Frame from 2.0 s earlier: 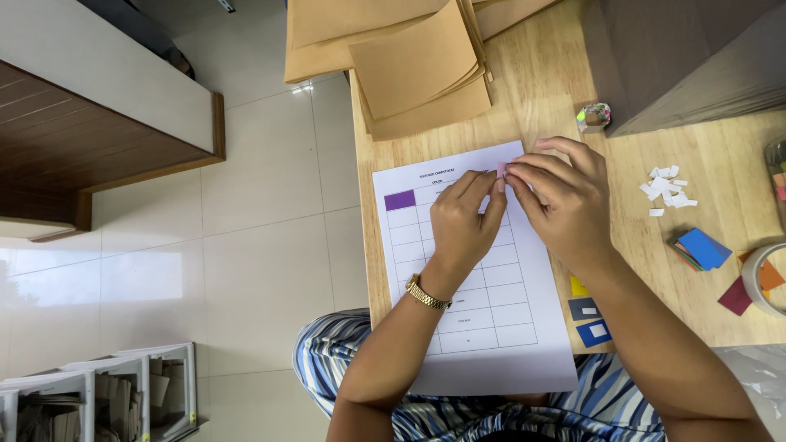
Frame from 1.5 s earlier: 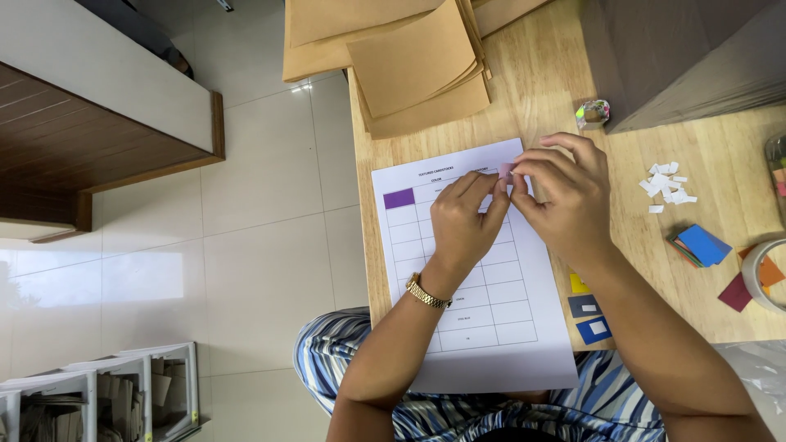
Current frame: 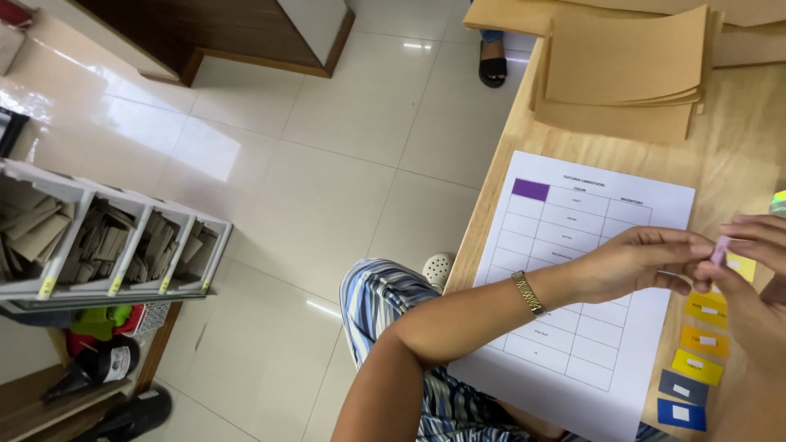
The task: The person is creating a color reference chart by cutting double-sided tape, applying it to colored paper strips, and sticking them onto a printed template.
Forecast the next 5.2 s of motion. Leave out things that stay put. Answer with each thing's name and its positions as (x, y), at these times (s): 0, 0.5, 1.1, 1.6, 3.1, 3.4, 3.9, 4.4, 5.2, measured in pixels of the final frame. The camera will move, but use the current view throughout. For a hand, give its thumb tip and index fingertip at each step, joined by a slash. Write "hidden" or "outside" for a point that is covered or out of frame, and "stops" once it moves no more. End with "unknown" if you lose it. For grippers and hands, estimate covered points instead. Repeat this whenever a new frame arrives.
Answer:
light pink cardstock swatch: (720, 250) (615, 216) (514, 183) (520, 182) (521, 178) (520, 175) (524, 180) (527, 193) (531, 203)
left hand: (698, 251)/(723, 254) (514, 184)/(525, 166) (501, 217)/(506, 193) (505, 217)/(509, 193) (505, 213)/(513, 197) (506, 210)/(521, 193) (510, 210)/(524, 190) (511, 214)/(518, 194) (521, 232)/(517, 191)

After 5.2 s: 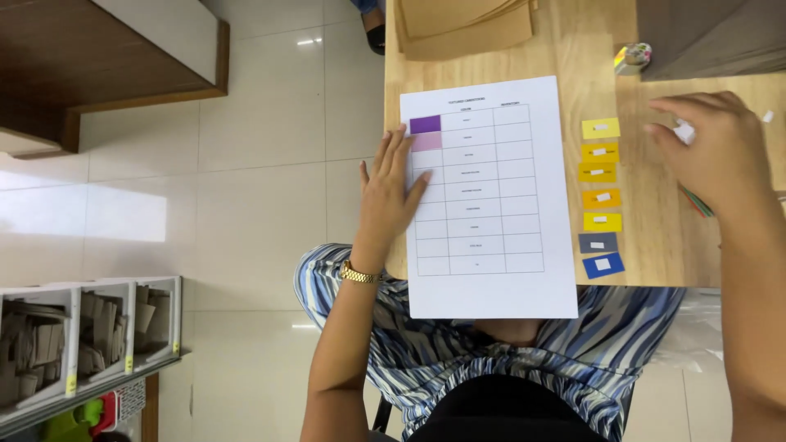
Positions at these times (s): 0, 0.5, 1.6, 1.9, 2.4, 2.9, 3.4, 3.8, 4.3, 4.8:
pale yellow cardstock swatch: (601, 128) (616, 117) (608, 106) (583, 155) (557, 207) stops
left hand: (428, 172)/(413, 136) (429, 173)/(413, 139) (422, 168)/(412, 139) (512, 207)/(514, 169) (545, 220)/(554, 210) (547, 217)/(554, 208) (555, 218)/(555, 215) (555, 219)/(558, 219) (555, 218)/(560, 213) (547, 214)/(550, 217)
right hand: (651, 129)/(648, 105) (624, 119)/(623, 106) (631, 108)/(636, 107) (603, 157)/(614, 151) (576, 207)/(573, 203) (559, 202)/(563, 197) (572, 202)/(565, 198) (574, 203)/(568, 199) (576, 201)/(571, 200) (570, 200)/(563, 203)

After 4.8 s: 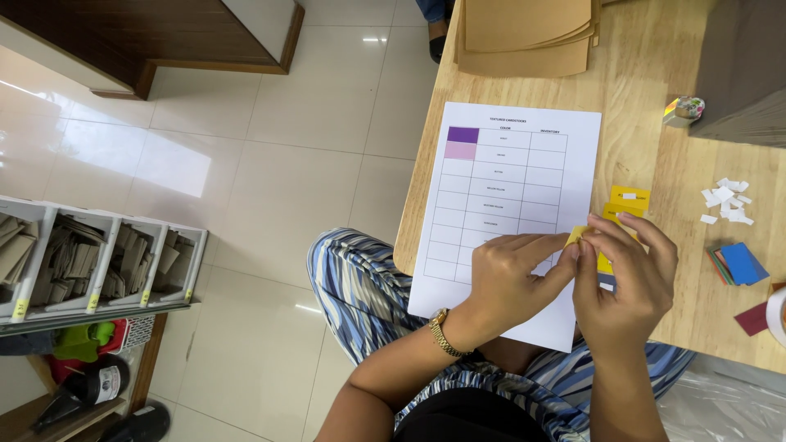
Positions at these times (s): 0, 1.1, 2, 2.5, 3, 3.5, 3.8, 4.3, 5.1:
pale yellow cardstock swatch: (576, 236) (514, 239) (465, 162) stops
left hand: (568, 243)/(569, 247) (496, 240)/(505, 259) (428, 170)/(429, 146) (439, 172)/(439, 159) (440, 175)/(442, 161) (441, 175)/(442, 160) (441, 175)/(443, 159) (440, 173)/(447, 159) (445, 176)/(447, 166)
right hand: (593, 235)/(585, 236) (558, 261)/(570, 222) (468, 171)/(466, 164) (467, 174)/(462, 167) (470, 172)/(463, 166) (470, 171)/(464, 166) (472, 172)/(464, 166) (471, 172)/(463, 166) (490, 196)/(487, 172)

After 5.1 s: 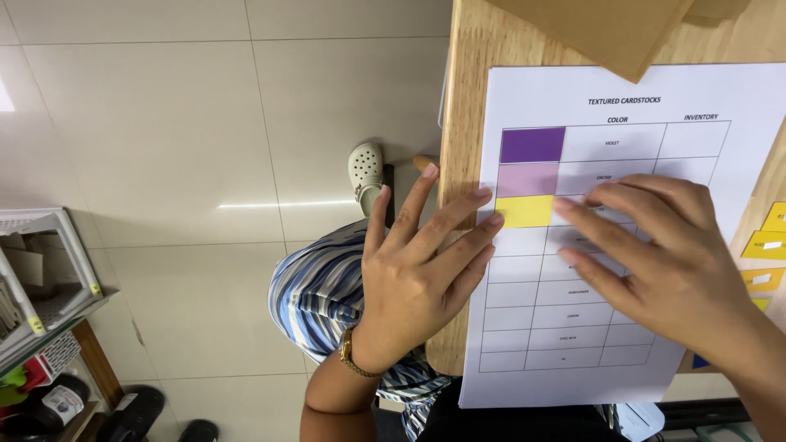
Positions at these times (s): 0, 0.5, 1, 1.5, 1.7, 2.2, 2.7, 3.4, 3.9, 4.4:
golden yellow cardstock swatch: (775, 217) (775, 217) (775, 217) outside outside outside outside (785, 146) outside outside
left hand: (491, 237)/(495, 220) (490, 236)/(495, 218) (571, 241)/(556, 140) (707, 258)/(771, 198) (762, 181)/(781, 166) (743, 151)/(746, 136) (741, 146)/(757, 122) (752, 136)/(770, 132) (765, 135)/(778, 132) (775, 134)/outside
right hand: (562, 243)/(558, 206) (519, 252)/(516, 205) outside outside outside outside outside (783, 164)/outside outside outside

